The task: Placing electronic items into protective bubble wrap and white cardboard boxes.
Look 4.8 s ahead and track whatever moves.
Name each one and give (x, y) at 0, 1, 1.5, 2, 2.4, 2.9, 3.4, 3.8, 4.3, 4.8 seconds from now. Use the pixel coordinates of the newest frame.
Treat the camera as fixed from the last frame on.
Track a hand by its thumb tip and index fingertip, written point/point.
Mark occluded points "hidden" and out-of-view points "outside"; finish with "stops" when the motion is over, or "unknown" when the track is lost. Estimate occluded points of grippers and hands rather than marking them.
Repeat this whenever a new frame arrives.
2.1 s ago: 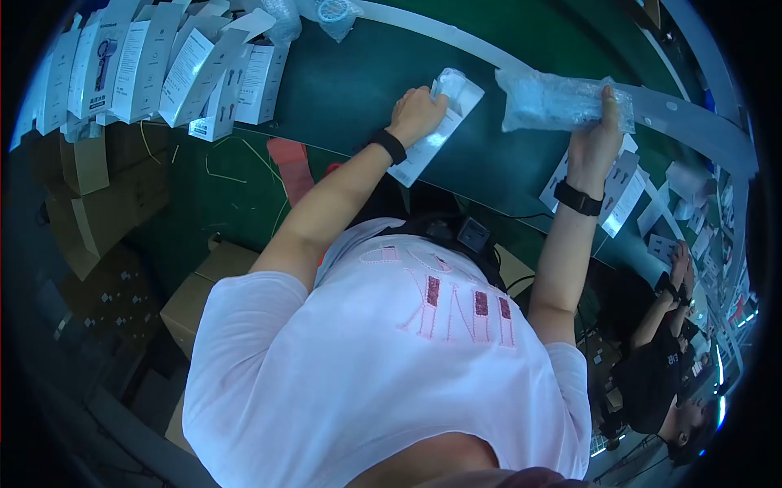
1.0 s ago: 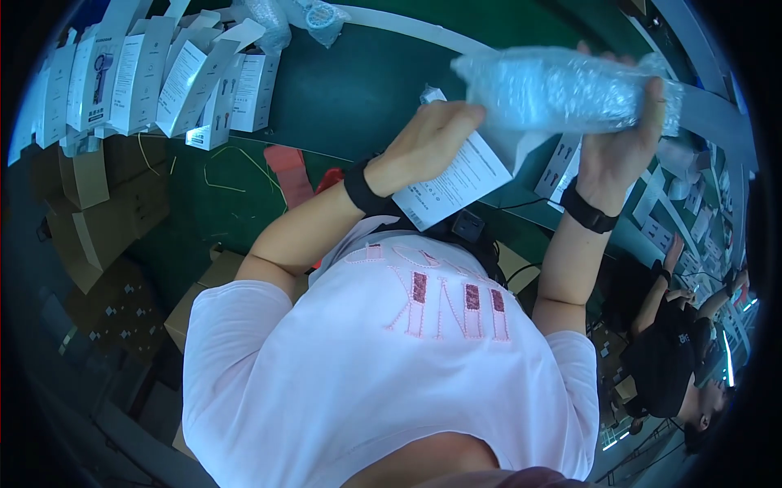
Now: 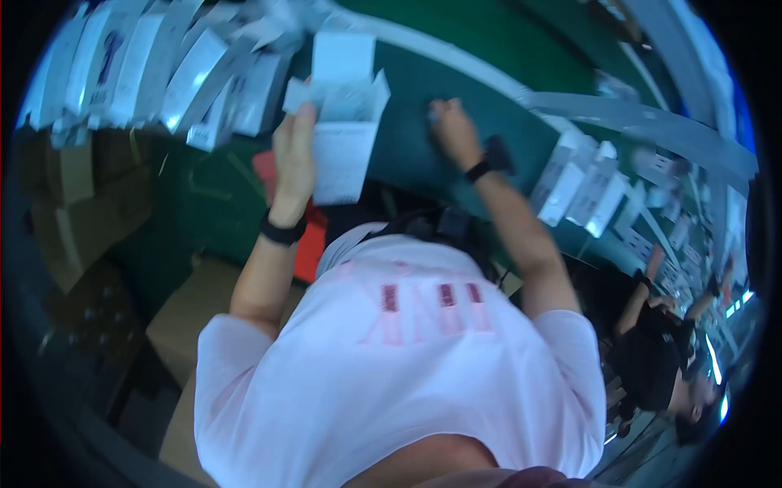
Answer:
white cardboard product box: (343, 144) (495, 229) (527, 256) (536, 262) (553, 259) (624, 261) (612, 237) (622, 249) hidden hidden
small clear accessory bag: (435, 112) (531, 220) hidden hidden hidden hidden hidden hidden hidden hidden
white cardboard product box: hidden (654, 157) (654, 157) (654, 157) (654, 157) (654, 157) (654, 157) (644, 142) (581, 245) (500, 119)
bubble-wrapped blue handheld fan: hidden hidden hidden hidden hidden (594, 62) (573, 45) (568, 49) (502, 95) (369, 69)
left hand: (303, 106)/(324, 103) (513, 191)/(521, 157) (531, 249)/(559, 211) (545, 256)/(562, 205) (562, 254)/(576, 213) (525, 41)/(510, 5) (547, 44)/(553, 15) outside (445, 33)/(457, 31) (315, 76)/(348, 75)
right hand: (431, 127)/(434, 112) (537, 239)/(504, 229) (571, 230)/(578, 181) (584, 261)/(582, 228) (577, 261)/(587, 230) (633, 271)/(651, 266) (616, 243)/(633, 255) (630, 132)/(641, 126) (612, 216)/(609, 213) (504, 113)/(490, 117)

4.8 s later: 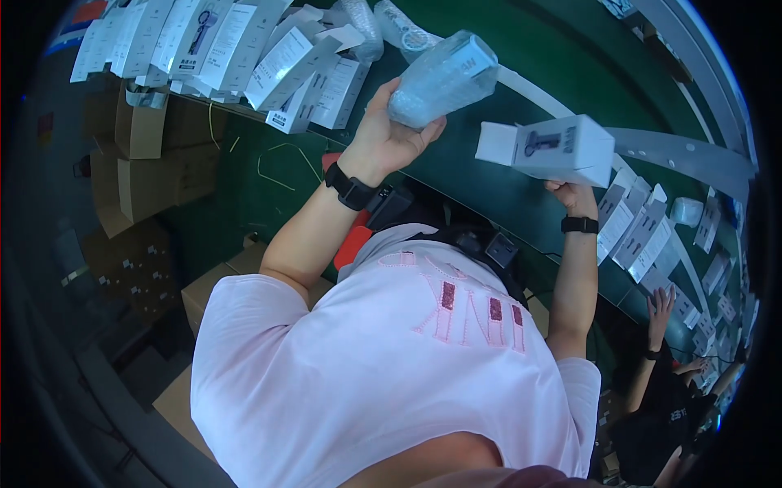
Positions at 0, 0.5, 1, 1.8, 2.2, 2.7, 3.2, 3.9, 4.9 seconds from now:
white cardboard product box: (560, 149) (479, 160) (479, 160) (483, 181) (452, 199) (460, 194) (468, 204) (467, 196) (470, 118)
bubble-wrapped blue handheld fan: (442, 81) (420, 87) (530, 183) (570, 99) (540, 135) (533, 141) (504, 157) (501, 159) (485, 108)
left hand: (396, 82)/(425, 86) (364, 85)/(401, 75) (488, 166)/(508, 173) (473, 132)/(480, 143) (482, 147)/(493, 166) (452, 115)/(481, 131) (460, 132)/(489, 142) (470, 124)/(498, 127) (475, 170)/(472, 81)
right hand: (567, 147)/(554, 150) (530, 107)/(539, 85) (552, 174)/(585, 106) (618, 74)/(615, 64) (580, 86)/(571, 74) (585, 100)/(573, 78) (519, 140)/(509, 100) (509, 171)/(512, 160) (564, 104)/(565, 82)

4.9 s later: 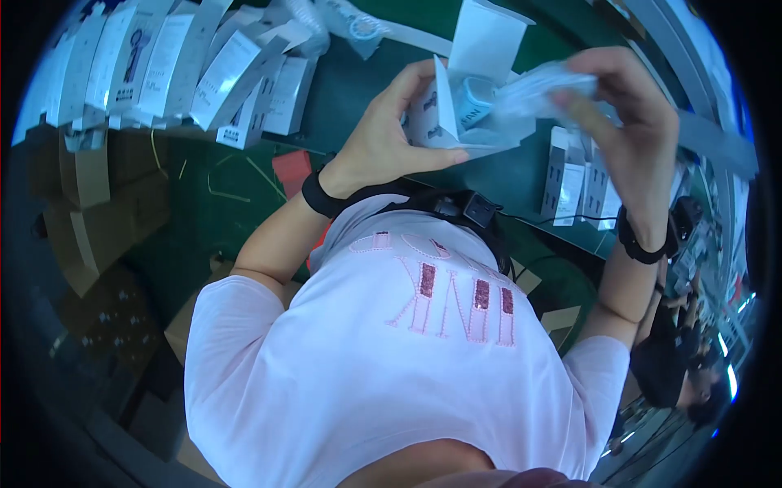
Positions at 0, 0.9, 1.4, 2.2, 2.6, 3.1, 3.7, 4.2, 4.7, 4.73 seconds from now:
white cardboard product box: (462, 112) (523, 223) (556, 234) (626, 228) (636, 239) (636, 239) (636, 239) (636, 239) hidden hidden
white cardboard product box: hidden hidden (650, 130) (650, 130) (626, 104) (655, 213) (513, 195) (423, 137) (415, 81) (415, 81)
bubble-wrapped blue handheld fan: hidden (468, 74) (468, 74) (468, 74) (468, 74) (468, 74) (468, 74) (464, 73) (506, 89) (509, 96)
small clear accessory bag: hidden hidden hidden hidden hidden hidden (546, 167) (516, 167) stops
left hand: (465, 162)/(452, 70) (532, 216)/(551, 170) (575, 224)/(591, 189) (578, 177)/(534, 148) (570, 171)/(544, 142) (659, 206)/(631, 157) (514, 151)/(539, 170) (427, 128)/(384, 91) (456, 173)/(466, 88) (454, 179)/(468, 95)
right hand: (560, 96)/(560, 75) (576, 210)/(579, 161) (594, 241)/(593, 211) (626, 231)/(647, 246) (613, 111)/(630, 112) (633, 241)/(661, 218) (580, 209)/(591, 184) (457, 86)/(480, 63) (606, 121)/(652, 69) (587, 118)/(634, 63)

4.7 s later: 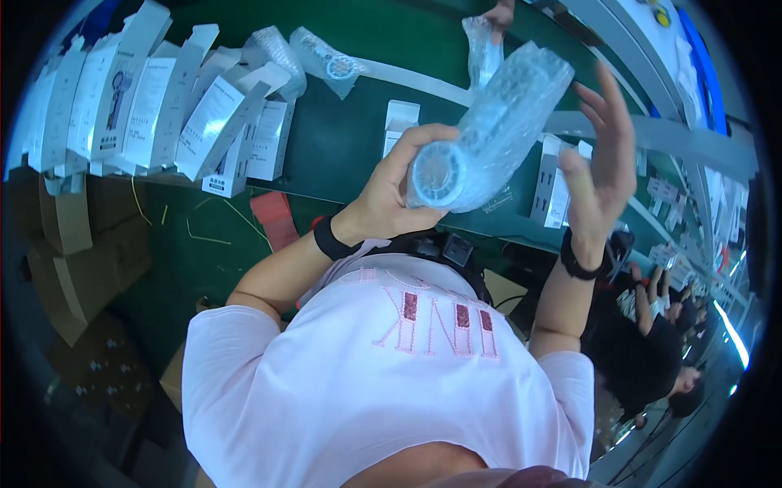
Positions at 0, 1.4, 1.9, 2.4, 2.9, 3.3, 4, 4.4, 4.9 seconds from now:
white cardboard product box: (401, 127) (422, 186) (423, 192) (386, 182) (483, 247) (496, 265) (532, 269) (557, 270) (610, 227)
bubble-wrapped blue handheld fan: (489, 134) (457, 79) (459, 135) (400, 145) (518, 202) hidden hidden hidden hidden
small clear accessory bag: (497, 200) (497, 200) (497, 200) (497, 200) (634, 201) hidden hidden hidden hidden
left hand: (444, 217)/(450, 136) (407, 135)/(409, 142) (426, 127)/(444, 141) (367, 124)/(388, 124) (488, 160)/(506, 186) (532, 177)/(540, 207) (564, 260)/(564, 211) (580, 257)/(579, 229) (543, 196)/(535, 179)
right hand: (562, 150)/(602, 90) (511, 62)/(505, 52) (476, 128)/(459, 99) (527, 160)/(533, 153) (638, 170)/(639, 149) (548, 247)/(529, 244) (580, 258)/(574, 237) (582, 270)/(588, 244) (607, 230)/(624, 232)

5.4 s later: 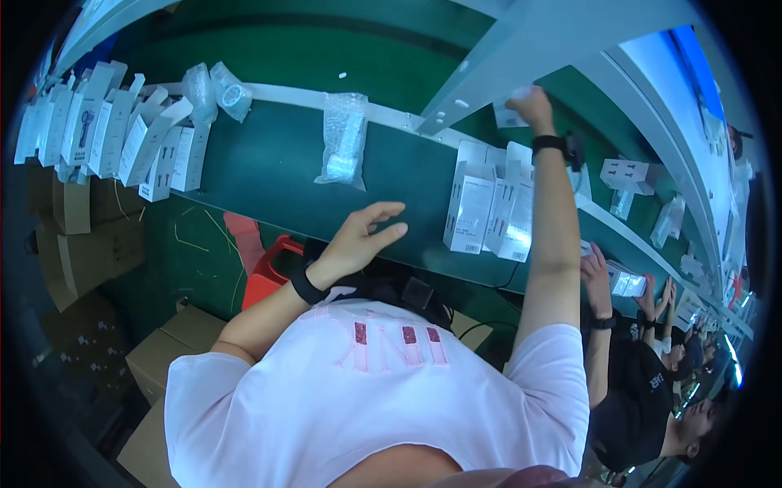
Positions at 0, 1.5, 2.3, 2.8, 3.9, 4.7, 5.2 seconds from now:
white cardboard product box: (513, 110) (264, 177) (264, 177) (264, 177) (266, 218) (245, 260) (263, 281)
bubble-wrapped blue handheld fan: (343, 140) (346, 144) (253, 175) (244, 161) (317, 72) (235, 131) (253, 245)
left hand: (402, 229)/(401, 208) (304, 187)/(258, 133) (243, 218)/(297, 184) (256, 208)/(224, 158) (262, 136)/(296, 149) (217, 191)/(269, 185) (246, 232)/(301, 192)
right hand: (507, 103)/(527, 88) (350, 119)/(369, 89) (245, 174)/(204, 148) (257, 192)/(231, 176) outside (480, 59)/(417, 13) (246, 275)/(271, 235)

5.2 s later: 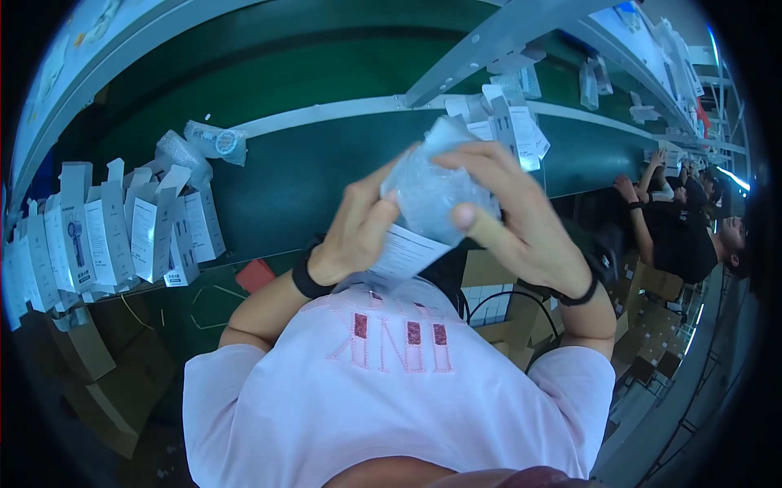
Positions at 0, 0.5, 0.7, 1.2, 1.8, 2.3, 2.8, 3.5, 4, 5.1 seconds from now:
white cardboard product box: (407, 248) (343, 216) (360, 212) (398, 225) (400, 247) (407, 241) (427, 235) (601, 156) (587, 142) hidden
bubble-wrapped blue handheld fan: (437, 189) (340, 184) (354, 169) hidden hidden hidden hidden hidden hidden hidden
small clear accessory bag: hidden (436, 135) (437, 159) (417, 146) hidden hidden hidden hidden hidden hidden
left hand: (399, 196)/(417, 153) (306, 176)/(309, 150) (327, 166)/(314, 144) (362, 148)/(368, 121) (392, 193)/(386, 154) (401, 219)/(406, 177) (427, 209)/(422, 170) (385, 63)/(345, 45) (398, 43)/(382, 16) (333, 154)/(363, 167)
right hand: (449, 213)/(441, 179) (436, 142)/(442, 125) (438, 137)/(441, 140) (430, 117)/(430, 108) (433, 210)/(415, 213) (446, 217)/(426, 153) (461, 195)/(445, 176) (610, 157)/(631, 155) (545, 78)/(569, 65) (512, 49)/(505, 42)

